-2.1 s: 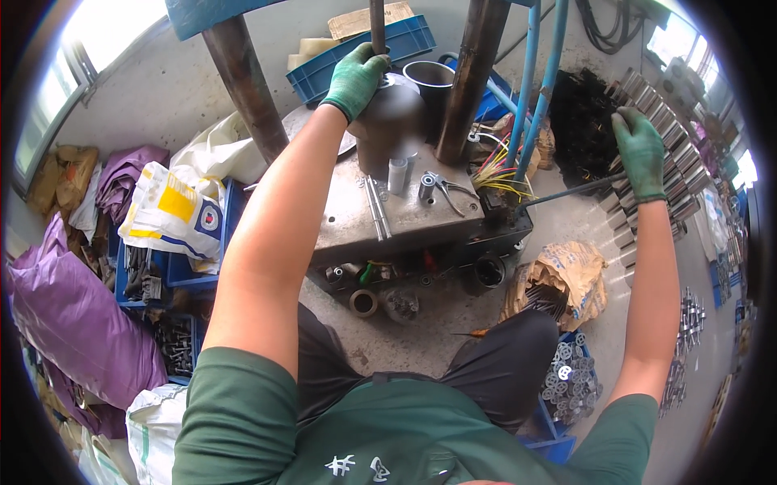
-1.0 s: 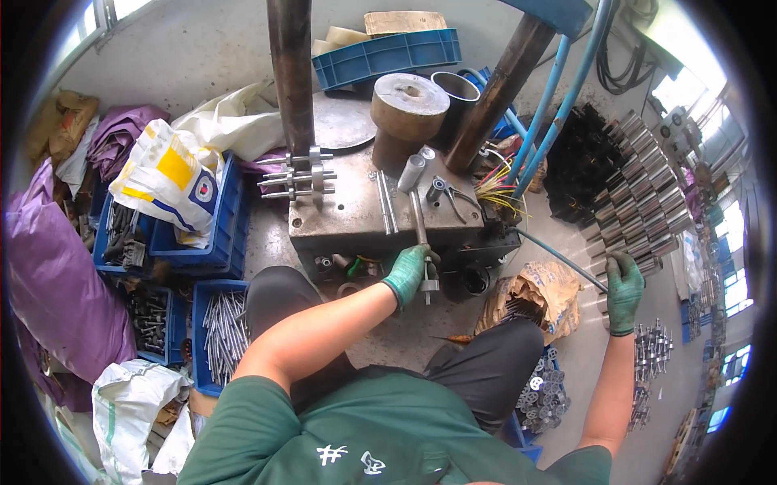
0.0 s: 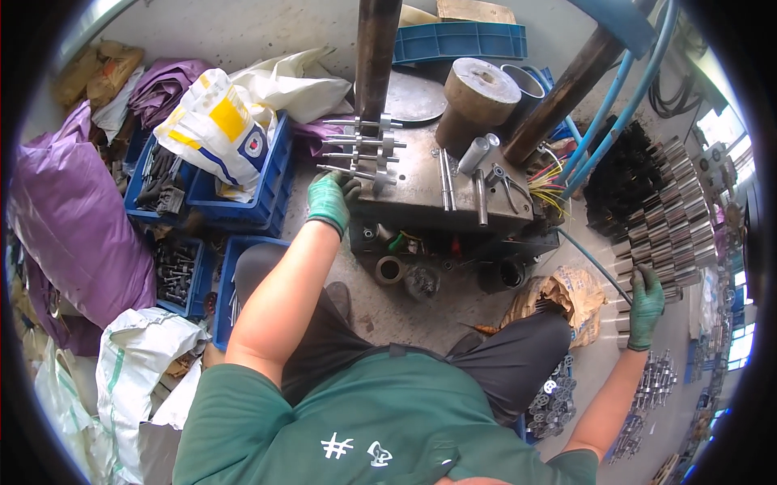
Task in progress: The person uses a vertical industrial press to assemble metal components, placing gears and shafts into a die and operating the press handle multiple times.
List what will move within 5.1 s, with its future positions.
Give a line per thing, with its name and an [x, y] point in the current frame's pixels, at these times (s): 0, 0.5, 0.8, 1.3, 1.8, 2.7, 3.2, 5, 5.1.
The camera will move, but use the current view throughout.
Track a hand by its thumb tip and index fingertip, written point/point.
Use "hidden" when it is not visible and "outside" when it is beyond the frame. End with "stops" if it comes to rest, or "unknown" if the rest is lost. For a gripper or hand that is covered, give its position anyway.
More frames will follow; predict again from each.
thin steel shaft: [443, 179] [443, 179] [443, 179] [444, 195] [444, 190] [486, 220] [490, 222] [559, 404] [559, 405]
left hand: [342, 170]/[343, 169] [409, 200]/[407, 188] [445, 221]/[452, 197] [441, 224]/[436, 198] [443, 204]/[443, 200] [469, 252]/[473, 239] [471, 252]/[476, 239] [432, 309]/[443, 298] [431, 310]/[442, 299]
right hand: [638, 274]/[639, 266] [581, 257]/[584, 241] [513, 190]/[515, 173] [498, 191]/[503, 172] [499, 186]/[502, 173] [507, 200]/[501, 188] [515, 198]/[497, 191] [554, 399]/[555, 397] [553, 405]/[556, 402]

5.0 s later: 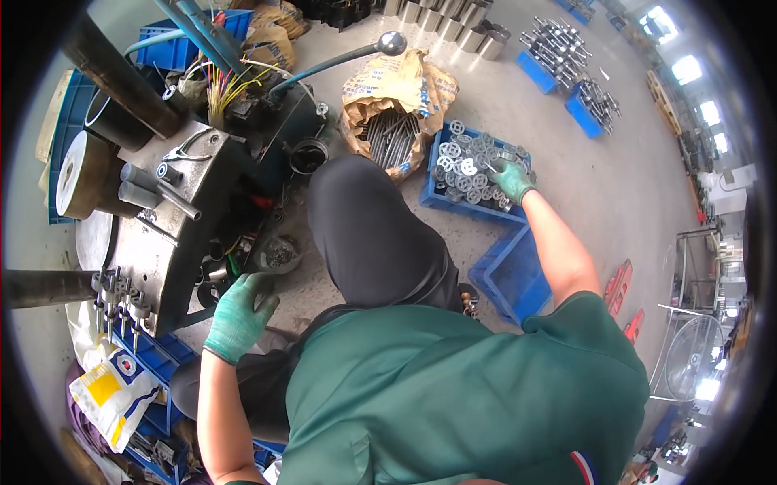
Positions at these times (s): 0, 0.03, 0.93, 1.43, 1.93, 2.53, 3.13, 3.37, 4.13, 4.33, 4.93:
blue press lever with ball knob: [335, 62] [335, 62] [335, 62] [335, 62] [335, 62] [335, 62] [335, 62] [335, 62] [335, 62] [335, 62] [311, 74]
long steel pressing sleeve: [178, 201] [178, 201] [178, 201] [178, 201] [178, 201] [178, 201] [178, 201] [178, 201] [177, 205] [181, 201] [162, 207]
thin steel shaft: [493, 169] [494, 168] hidden hidden [464, 205] [238, 232] [193, 213] [254, 205] [243, 203] [245, 202] [226, 236]
round metal gear: hidden hidden hidden hidden [461, 182] [190, 219] [124, 223] [90, 175] [68, 154] [68, 164] [62, 174]
left hand: [274, 300]/[270, 280] [274, 302]/[270, 282] [285, 309]/[276, 295] [288, 308]/[280, 298] [295, 307]/[289, 292] [258, 248]/[252, 220] [242, 225]/[232, 205] [277, 231]/[273, 217] [246, 203]/[253, 199] [239, 204]/[233, 195] [223, 234]/[194, 214]
right hand: [485, 168]/[484, 163] [491, 171]/[492, 165] [473, 164]/[472, 160] [471, 166]/[477, 155] [475, 167]/[452, 174] [209, 224]/[193, 183] [139, 212]/[136, 183] [108, 176]/[98, 138] [77, 154]/[75, 134] [71, 168]/[74, 140] [347, 68]/[344, 50]

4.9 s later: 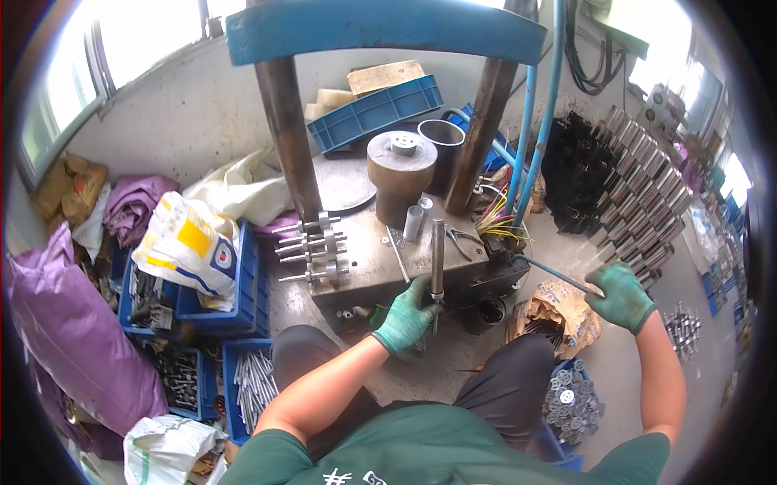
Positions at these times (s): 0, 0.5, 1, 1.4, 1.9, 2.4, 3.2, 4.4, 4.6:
blue press lever with ball knob: [563, 278] [563, 238] [561, 233] [564, 252] [552, 274] [553, 298] [553, 288] [552, 298] [552, 297]
long steel pressing sleeve: [438, 256] [331, 100] [366, 67] [383, 61] [385, 65] [399, 65] [399, 78] stops
thin steel shaft: [437, 310] [382, 143] [390, 122] [392, 122] [390, 113] [400, 112] [399, 116] hidden hidden
left hand: [437, 307]/[433, 277] [379, 138]/[371, 121] [389, 111]/[386, 94] [393, 110]/[392, 97] [395, 119]/[393, 118] [406, 119]/[405, 121] [407, 120]/[406, 122] [402, 110]/[401, 104] [402, 112]/[402, 108]
right hand: [589, 298]/[592, 285] [592, 186]/[597, 174] [583, 178]/[588, 175] [593, 223]/[598, 213] [575, 314]/[567, 296] [566, 350]/[571, 352] [576, 334]/[575, 325] [568, 353]/[567, 348] [568, 352]/[569, 349]

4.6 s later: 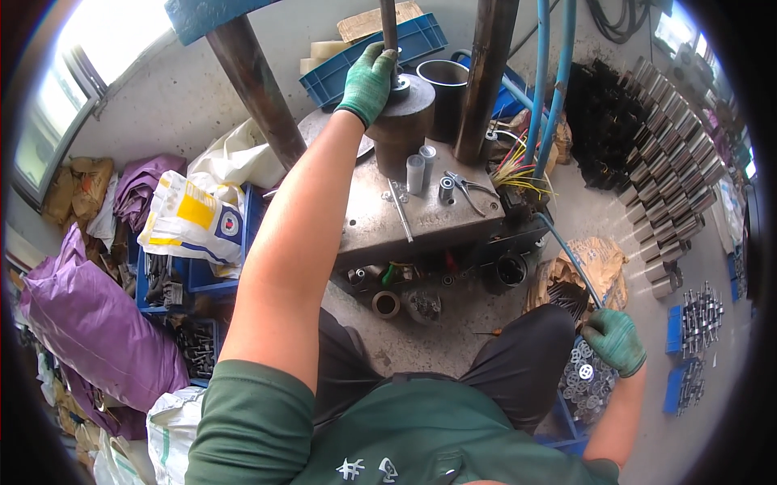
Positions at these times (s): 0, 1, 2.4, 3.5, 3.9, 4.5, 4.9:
blue press lever with ball knob: [574, 263] [579, 253] [592, 183] [599, 246] stops
long steel pressing sleeve: [388, 22] [389, 24] [486, 163] [432, 210] stops
thin steel shaft: hidden hidden hidden [446, 282] [318, 245] [300, 224] [301, 225]
round metal gear: [399, 87] [399, 87] hidden hidden [336, 251] [315, 221] [316, 222]
left hand: [389, 52]/[391, 48] [391, 59]/[397, 62] [458, 165]/[457, 136] [455, 280]/[459, 290] [283, 207]/[304, 208] [275, 235]/[286, 234] [415, 254]/[412, 229]
right hand: [588, 331]/[589, 326] [605, 314]/[596, 303] [613, 103]/[622, 106] [509, 264]/[508, 237] [464, 243]/[464, 231] [467, 216]/[463, 200] [451, 198]/[448, 177]

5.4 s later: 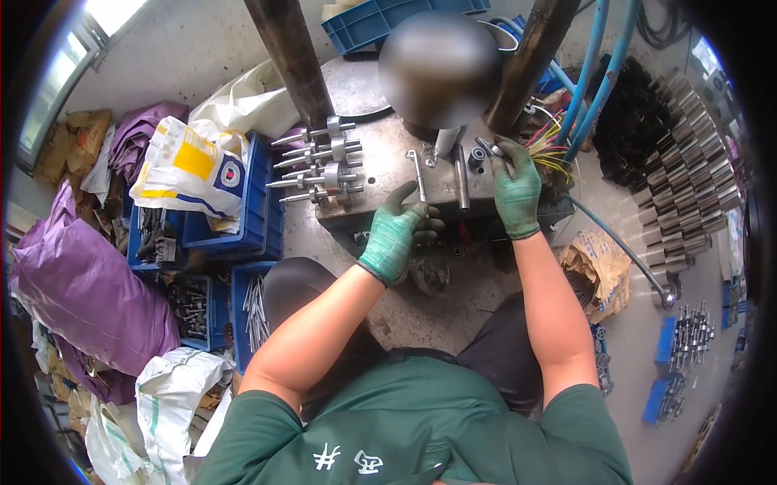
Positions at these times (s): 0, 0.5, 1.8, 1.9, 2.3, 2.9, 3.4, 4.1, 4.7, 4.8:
thin steel shaft: [420, 179] [482, 221] [485, 225] [497, 226] [607, 315] [601, 406] [612, 395] [592, 422] [570, 421] [570, 420]
round metal gear: hidden hidden hidden hidden hidden hidden hidden [592, 398] [582, 412] [586, 413]
left hand: [423, 203]/[412, 185] [473, 264]/[475, 236] [471, 258]/[475, 240] [472, 259]/[475, 242] [441, 294]/[450, 279] [420, 302]/[429, 289] [410, 301]/[418, 287] [409, 307]/[413, 291] [414, 306]/[419, 296] [413, 305]/[417, 296]
right hand: [495, 158]/[498, 145] [501, 190]/[496, 167] [494, 210]/[480, 214] [512, 211]/[497, 213] [600, 319]/[604, 312] [599, 407]/[599, 404] [592, 394]/[593, 391] [593, 391]/[595, 398] [586, 412]/[578, 414] [595, 410]/[587, 408]

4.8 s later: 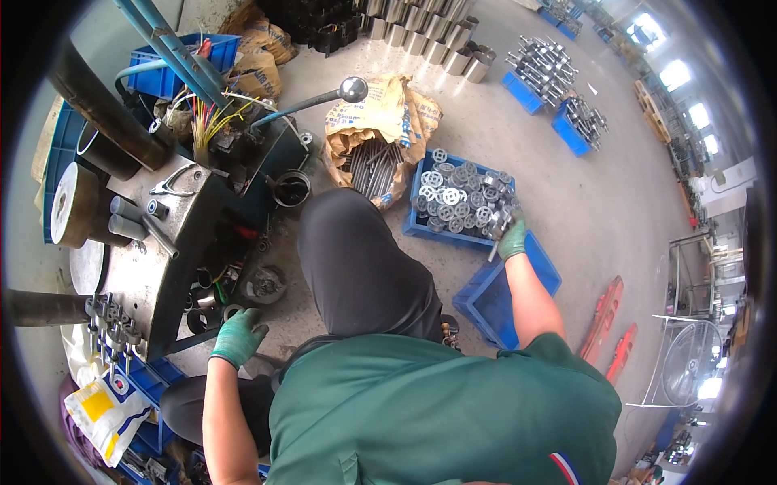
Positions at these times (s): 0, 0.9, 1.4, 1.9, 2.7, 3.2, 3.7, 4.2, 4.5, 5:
blue press lever with ball knob: [305, 104] [305, 104] [305, 104] [305, 104] [283, 114] [241, 79] [248, 75] [253, 83] [277, 101] [274, 120]
long steel pressing sleeve: [160, 236] [160, 236] [172, 223] [178, 221] [165, 229] hidden hidden hidden hidden hidden
thin steel shaft: [499, 240] [187, 266] [225, 251] [225, 241] [213, 269] [43, 218] [51, 194] [51, 191] [51, 188] [47, 176]
round metal gear: [506, 218] [129, 266] [62, 180] [65, 184] [59, 204] stops
left hand: [263, 327]/[260, 317] [229, 267]/[229, 249] [244, 254]/[248, 252] [227, 242]/[233, 232] [206, 268]/[183, 247] [37, 224]/[26, 227] [41, 187]/[31, 188] [44, 174]/[34, 170] [45, 174]/[33, 173] [50, 175]/[51, 173]
right hand: [510, 208]/[502, 214] [144, 276]/[129, 237] [71, 194]/[64, 162] [68, 192]/[70, 160] [330, 125]/[315, 105] [187, 6]/outside outside [224, 10]/[226, 1] [290, 63]/[288, 44] [319, 138]/[304, 129]

